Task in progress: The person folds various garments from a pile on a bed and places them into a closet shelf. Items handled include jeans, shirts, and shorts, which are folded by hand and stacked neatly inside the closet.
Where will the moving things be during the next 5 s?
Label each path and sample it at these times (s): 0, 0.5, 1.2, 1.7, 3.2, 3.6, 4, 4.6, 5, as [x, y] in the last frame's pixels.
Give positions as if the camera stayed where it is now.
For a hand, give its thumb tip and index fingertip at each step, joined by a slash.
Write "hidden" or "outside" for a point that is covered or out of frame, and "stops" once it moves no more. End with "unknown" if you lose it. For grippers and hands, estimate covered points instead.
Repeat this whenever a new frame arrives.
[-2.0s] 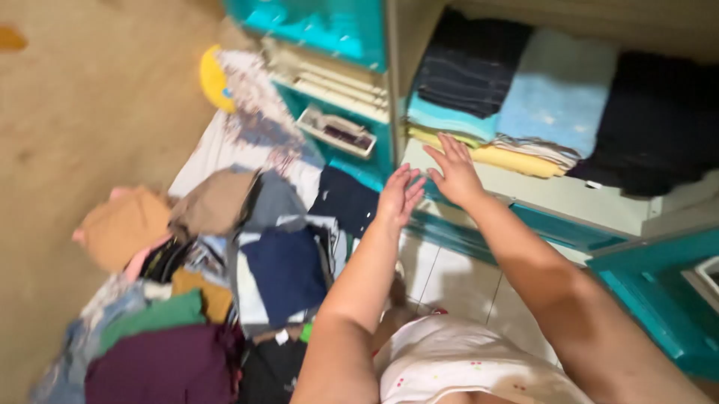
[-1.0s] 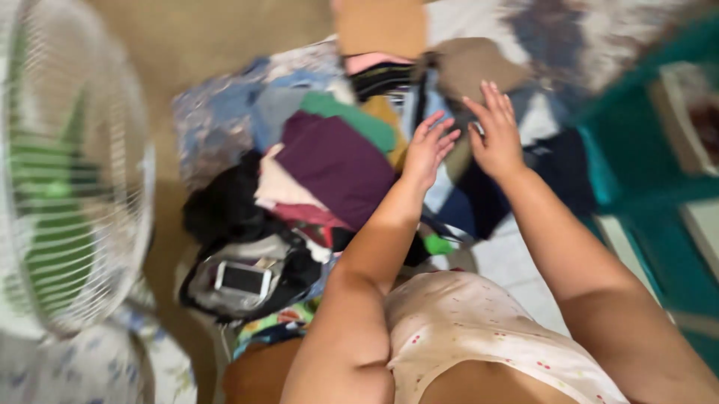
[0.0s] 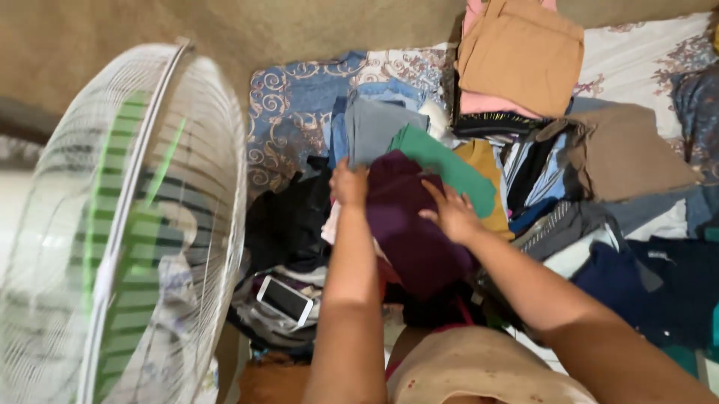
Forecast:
grey-blue folded jeans: [376, 126] [381, 124] [479, 32] [601, 169] [603, 281] [576, 275] [591, 276] stops
left hand: [362, 166]/[347, 158] [365, 161]/[347, 161] [450, 101]/[450, 72] [519, 274]/[547, 224] [572, 263]/[550, 247] [558, 282]/[527, 237] [559, 284]/[525, 229] [542, 280]/[532, 239] [433, 169]/[433, 162]
right hand: [421, 211]/[423, 180] [422, 209]/[424, 178] [460, 184]/[451, 154] [601, 188]/[598, 169] outside/[716, 266] [642, 284]/[668, 278] [580, 280]/[610, 249] [538, 258]/[543, 234] [466, 216]/[468, 194]

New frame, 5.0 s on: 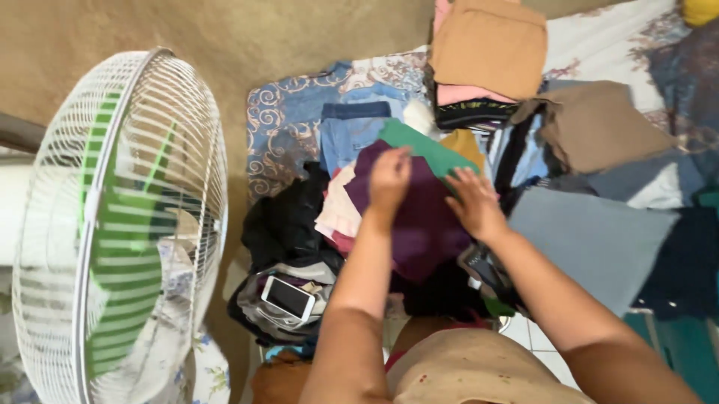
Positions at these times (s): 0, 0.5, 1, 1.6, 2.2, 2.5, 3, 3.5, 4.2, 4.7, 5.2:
light blue denim shorts: [351, 132] [352, 131] [350, 126] [358, 89] [557, 94] [603, 185] [566, 246] [566, 245] [584, 255] [576, 246] [580, 232]
left hand: [408, 156]/[407, 148] [348, 156]/[322, 151] [355, 154]/[335, 149] [360, 105]/[350, 91] [498, 133]/[485, 72] [569, 201]/[529, 152] [551, 291]/[519, 243] [569, 277]/[576, 256] [610, 284]/[609, 260] [567, 323]/[578, 299] [547, 259]/[525, 235]
right hand: [445, 199]/[445, 176] [412, 184]/[409, 164] [412, 186]/[409, 166] [421, 192]/[420, 173] [552, 189]/[627, 134] [694, 253]/outside [607, 280]/[624, 265] [600, 321]/[625, 293] [609, 279]/[615, 269] [598, 281]/[622, 279] [654, 220]/[669, 213]

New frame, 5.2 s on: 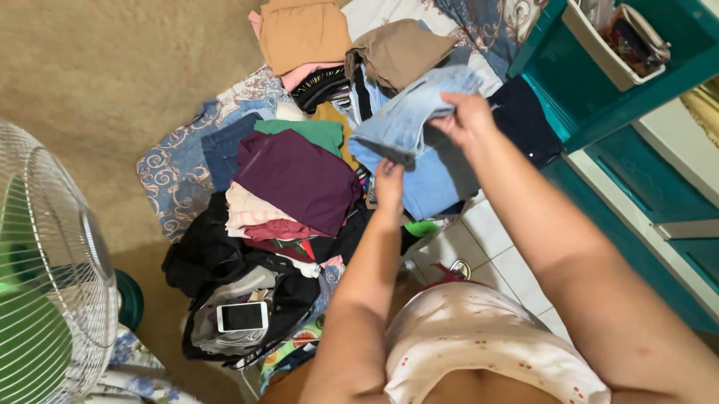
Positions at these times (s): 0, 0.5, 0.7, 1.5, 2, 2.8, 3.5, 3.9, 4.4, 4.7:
light blue denim shorts: [416, 132] [416, 142] [414, 142] [419, 159] [406, 147] [450, 134] outside outside outside outside
left hand: [403, 163]/[387, 157] [385, 156]/[398, 153] [367, 161]/[394, 156] [394, 151]/[363, 149] [395, 175]/[357, 178] [427, 152]/[395, 112] [654, 200]/[670, 167] outside outside outside
right hand: [440, 94]/[454, 86] [450, 140]/[451, 146] [434, 128]/[441, 119] [445, 205]/[453, 186] [414, 157]/[418, 135] [483, 138]/[493, 125] [715, 228]/outside outside outside outside

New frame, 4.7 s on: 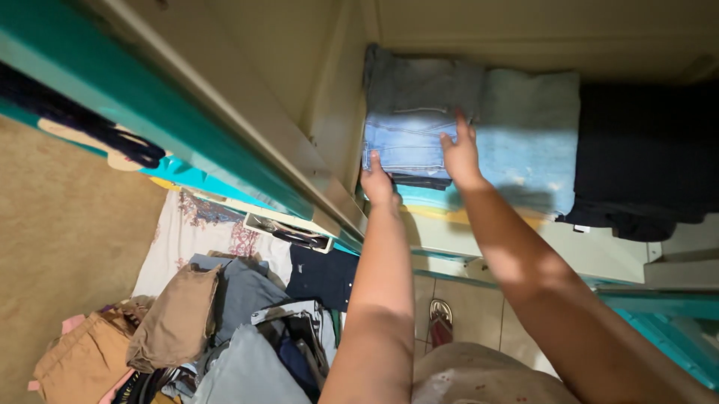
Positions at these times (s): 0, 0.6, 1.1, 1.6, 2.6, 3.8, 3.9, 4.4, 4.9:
grey-blue folded jeans: [249, 370] [249, 370] [249, 370] [249, 370] [249, 370] [238, 394] [220, 379] [216, 367] [199, 380]
light blue denim shorts: [420, 114] [418, 111] [408, 117] [410, 120] [348, 203] stops
left hand: [375, 151]/[378, 160] [372, 156]/[377, 165] [375, 154]/[377, 161] [379, 141]/[375, 151] [268, 351]/[265, 341] outside outside outside outside
right hand: [442, 134]/[457, 110] [373, 108]/[378, 84] [405, 132]/[417, 114] [403, 139]/[410, 116] [312, 271]/[311, 249] outside/[222, 374] [229, 358]/[221, 353] [226, 382]/[222, 360] [219, 386]/[256, 329]

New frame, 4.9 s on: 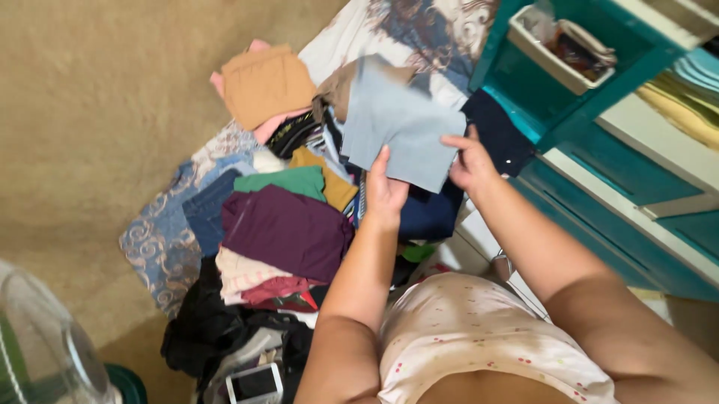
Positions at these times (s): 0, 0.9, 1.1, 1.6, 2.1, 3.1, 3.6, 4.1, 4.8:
grey-blue folded jeans: [401, 129] outside outside outside outside outside outside outside hidden
left hand: [389, 140]/[386, 132] [694, 113]/[691, 78] outside outside outside outside outside [568, 89]/[568, 76] [258, 221]/[244, 212]
right hand: [436, 135]/[469, 118] outside outside outside outside outside outside [595, 75]/[593, 65] [275, 220]/[253, 204]

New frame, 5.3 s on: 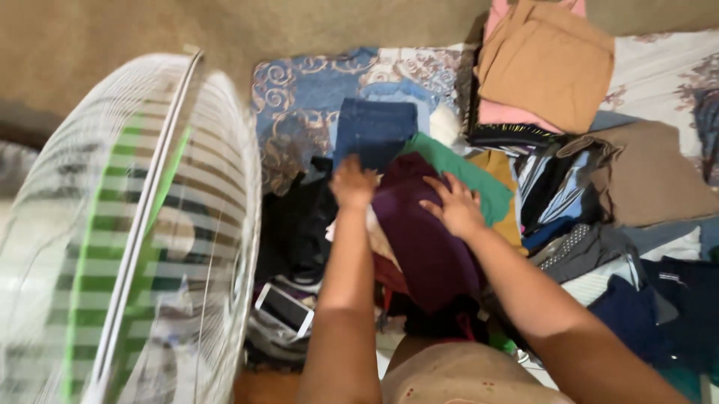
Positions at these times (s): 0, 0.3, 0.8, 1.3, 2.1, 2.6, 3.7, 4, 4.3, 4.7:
dark blue denim shorts: [374, 131] [377, 130] [391, 121] [443, 80] [569, 218] [650, 221] outside outside outside [709, 333]
pale whitish-blue denim shorts: hidden hidden [353, 118] [432, 49] [500, 167] [559, 199] [568, 249] [448, 228] [460, 248] [461, 262]
left hand: [369, 171]/[356, 157] [351, 154]/[333, 164] [378, 141]/[363, 138] [415, 107]/[403, 100] [519, 250]/[510, 211] [489, 215]/[511, 199] [533, 275]/[525, 235] [409, 247]/[399, 226] [413, 283]/[391, 268] [547, 315]/[584, 324]
right hand: [422, 202]/[425, 178] [431, 194]/[433, 170] [432, 193]/[437, 170] [453, 177]/[464, 151] [516, 215]/[513, 201] [560, 258]/[583, 220] outside outside outside outside

